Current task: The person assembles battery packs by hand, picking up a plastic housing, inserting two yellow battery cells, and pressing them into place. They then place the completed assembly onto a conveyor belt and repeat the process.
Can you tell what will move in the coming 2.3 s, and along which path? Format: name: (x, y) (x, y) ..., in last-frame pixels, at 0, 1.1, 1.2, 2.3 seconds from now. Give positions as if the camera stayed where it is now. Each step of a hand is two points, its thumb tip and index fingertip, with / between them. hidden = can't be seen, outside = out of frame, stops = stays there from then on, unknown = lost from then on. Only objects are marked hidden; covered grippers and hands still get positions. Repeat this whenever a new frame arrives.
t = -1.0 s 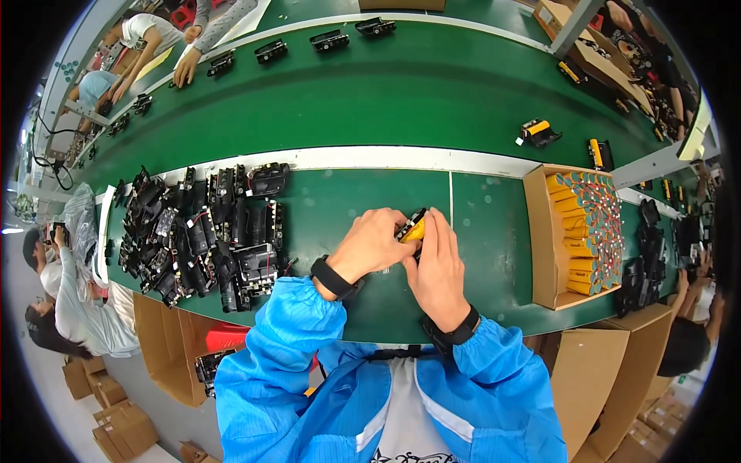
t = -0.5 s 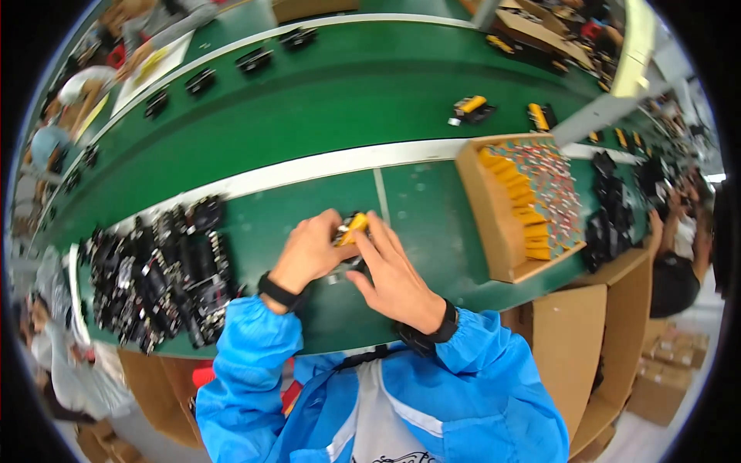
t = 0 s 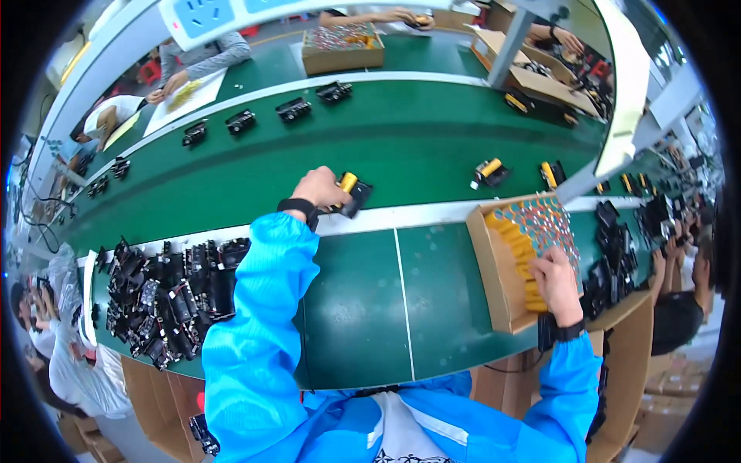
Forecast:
empty black plastic housing: (333, 91) (390, 269) (385, 284) (382, 292)
yellow battery cell: hidden (490, 302) (472, 312) (437, 343)
left hand: (348, 193)/(331, 192) (374, 261)/(393, 248) (369, 270)/(389, 260) (384, 298)/(358, 280)
right hand: (536, 273)/(534, 264) (533, 258)/(518, 260) (511, 261)/(495, 264) (423, 319)/(422, 320)

